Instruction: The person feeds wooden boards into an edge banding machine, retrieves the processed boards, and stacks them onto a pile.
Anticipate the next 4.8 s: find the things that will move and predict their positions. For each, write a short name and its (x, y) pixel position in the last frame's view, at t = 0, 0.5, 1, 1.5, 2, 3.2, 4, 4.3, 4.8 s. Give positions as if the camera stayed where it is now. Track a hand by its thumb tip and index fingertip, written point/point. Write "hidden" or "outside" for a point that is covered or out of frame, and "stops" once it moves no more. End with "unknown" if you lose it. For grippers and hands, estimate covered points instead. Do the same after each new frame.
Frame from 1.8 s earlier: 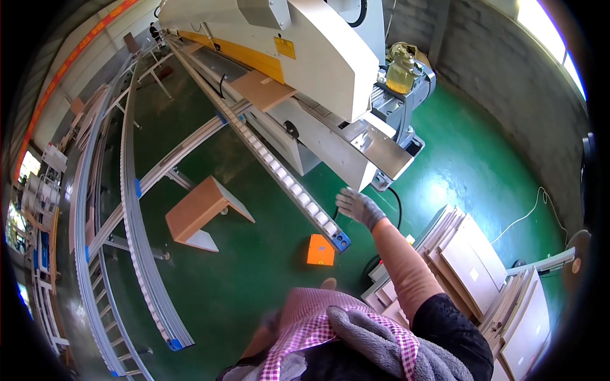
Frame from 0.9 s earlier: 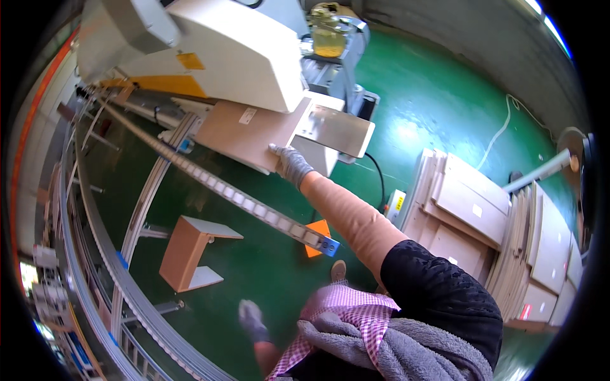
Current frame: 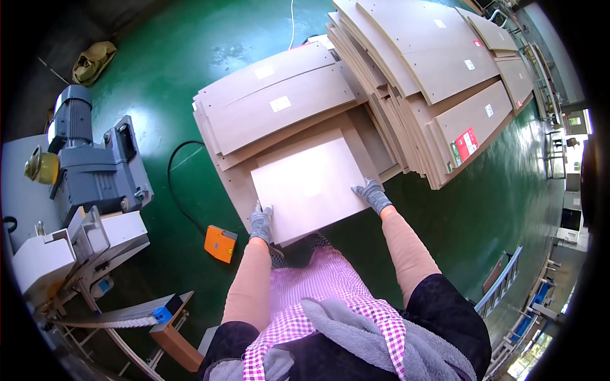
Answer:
rectangular wooden board with white label: (310, 188) (305, 169) (283, 179) (292, 156) (292, 156) (292, 156) (292, 156) hidden hidden
rectangular wooden board with white label: hidden hidden hidden (67, 331) (67, 331) (78, 312) (269, 223) (302, 176) (303, 167)
left hand: (265, 208)/(260, 202) (276, 200)/(264, 193) (276, 212)/(269, 210) (236, 309)/(237, 307) (238, 301)/(239, 302) (184, 364)/(182, 359) (232, 232)/(229, 225) (262, 198)/(253, 192) (275, 201)/(271, 195)
right hand: (347, 187)/(359, 177) (342, 167)/(353, 156) (339, 177)/(351, 164) (312, 224)/(312, 222) (184, 242)/(183, 237) (93, 282)/(95, 280) (340, 205)/(342, 194) (351, 176)/(358, 167) (339, 172)/(342, 160)

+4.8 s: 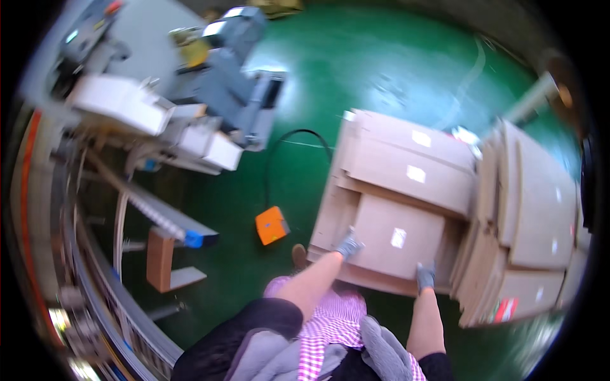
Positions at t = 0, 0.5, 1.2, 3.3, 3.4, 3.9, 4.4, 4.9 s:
notched wooden board with white label: hidden hidden (102, 145) (231, 190) (244, 199) (396, 250) (389, 236) (384, 238)
left hand: (353, 240)/(353, 232) (283, 261)/(284, 260) (251, 277)/(255, 276) (224, 262)/(239, 257) (228, 258)/(244, 254) (339, 256)/(347, 250) (331, 256)/(333, 255) (258, 281)/(259, 282)
right hand: (414, 261)/(422, 254) (384, 253)/(385, 250) (340, 250)/(340, 249) (282, 222)/(280, 218) (302, 234)/(302, 230) (415, 279)/(412, 276) (407, 275)/(415, 272) (354, 257)/(357, 252)

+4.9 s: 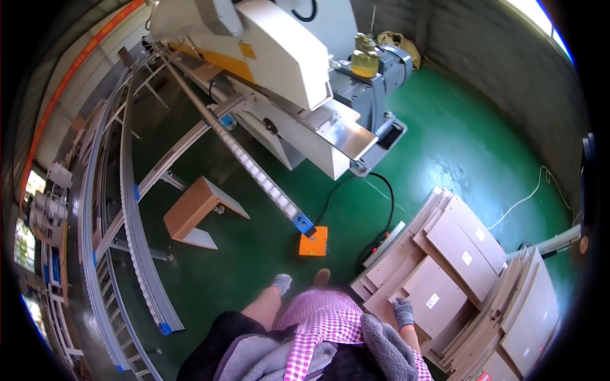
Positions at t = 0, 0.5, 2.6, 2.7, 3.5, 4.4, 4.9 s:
notched wooden board with white label: (205, 72) (205, 72) (394, 177) (418, 193) (460, 316) (432, 300) (432, 300)
left hand: (288, 282)/(288, 284) (285, 262)/(289, 263) (264, 175)/(262, 178) (264, 174)/(263, 178) (266, 174)/(264, 177) (283, 186)/(276, 186) (290, 189)/(276, 192)
right hand: (394, 302)/(396, 300) (365, 241)/(367, 238) (382, 217)/(380, 212) (398, 236)/(396, 231) (446, 336)/(442, 334) (402, 292)/(402, 285) (348, 205)/(348, 200)

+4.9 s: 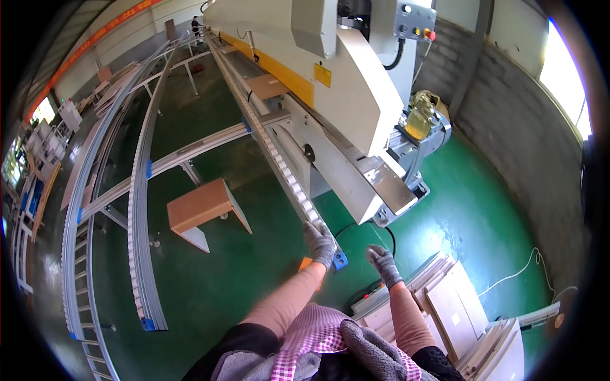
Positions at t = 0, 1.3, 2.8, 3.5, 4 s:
rectangular wooden board with white label: (267, 87) (300, 119) (429, 357) (422, 353) (420, 352)
left hand: (323, 224)/(305, 223) (326, 230)/(304, 225) (306, 210)/(296, 208) (322, 222)/(315, 226) (323, 228)/(304, 221)
right hand: (370, 251)/(369, 246) (312, 147)/(305, 153) outside/(414, 380) (386, 378)/(411, 364) (398, 363)/(409, 355)

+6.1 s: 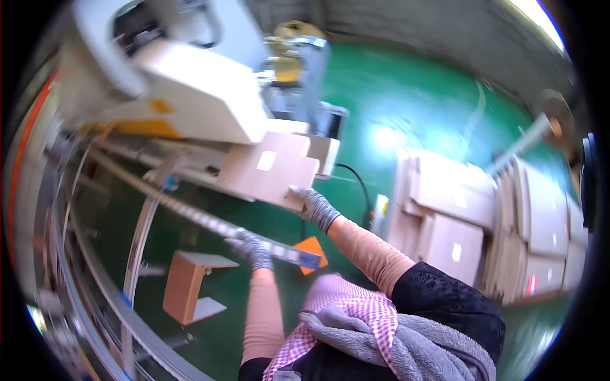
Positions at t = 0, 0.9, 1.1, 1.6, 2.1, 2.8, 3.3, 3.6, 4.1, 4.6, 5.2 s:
small notched wooden board with white label: (269, 169) (473, 196) (469, 200) (463, 199) stops
small notched wooden board with white label: hidden hidden hidden hidden (111, 163) (111, 163) (111, 163) (111, 163) (111, 163) (232, 152) (468, 195)
left hand: (239, 229)/(228, 237) (254, 231)/(245, 239) (257, 229)/(254, 235) (264, 231)/(246, 241) (275, 232)/(257, 242) (280, 230)/(259, 241) (278, 234)/(256, 243) (279, 236)/(258, 244) (273, 237)/(253, 247) (275, 234)/(265, 235) (257, 234)/(243, 241)
right hand: (293, 188)/(292, 186) (484, 213)/(480, 214) (491, 215)/(495, 214) (414, 246)/(411, 242) (334, 215)/(329, 211) (283, 205)/(280, 205) (251, 190)/(248, 194) (235, 184)/(233, 188) (222, 174)/(219, 178) (235, 160)/(233, 164) (432, 233)/(423, 230)

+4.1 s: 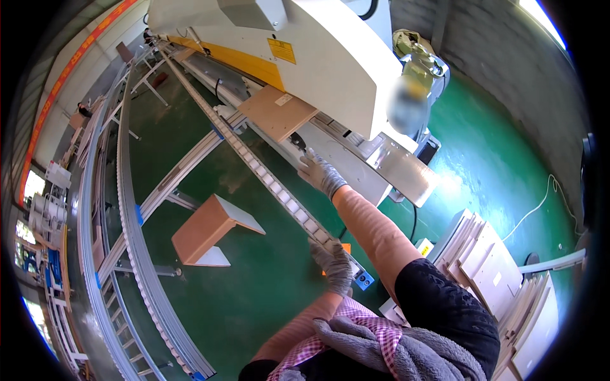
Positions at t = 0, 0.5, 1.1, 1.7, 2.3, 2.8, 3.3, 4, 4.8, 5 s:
small notched wooden board with white label: (277, 110) (320, 133) (486, 272) (503, 287) (498, 281) stops
wooden board with drilled holes and label: hidden hidden hidden hidden hidden (221, 97) (221, 97) (221, 97) (308, 137) (378, 168)
left hand: (340, 240)/(310, 238) (342, 238)/(329, 233) (320, 227)/(300, 226) (307, 221)/(296, 222) (311, 229)/(302, 222) (331, 234)/(307, 233) (342, 238)/(316, 236) (348, 240)/(322, 239) (341, 249)/(326, 242) (314, 233)/(297, 229)
right hand: (312, 152)/(303, 153) (330, 143)/(323, 145) (466, 302)/(459, 294) (491, 310)/(491, 306) (479, 307)/(493, 299) (451, 287)/(457, 276) (350, 207)/(346, 200) (307, 152)/(305, 157) (311, 169)/(310, 160) (358, 183)/(353, 182)

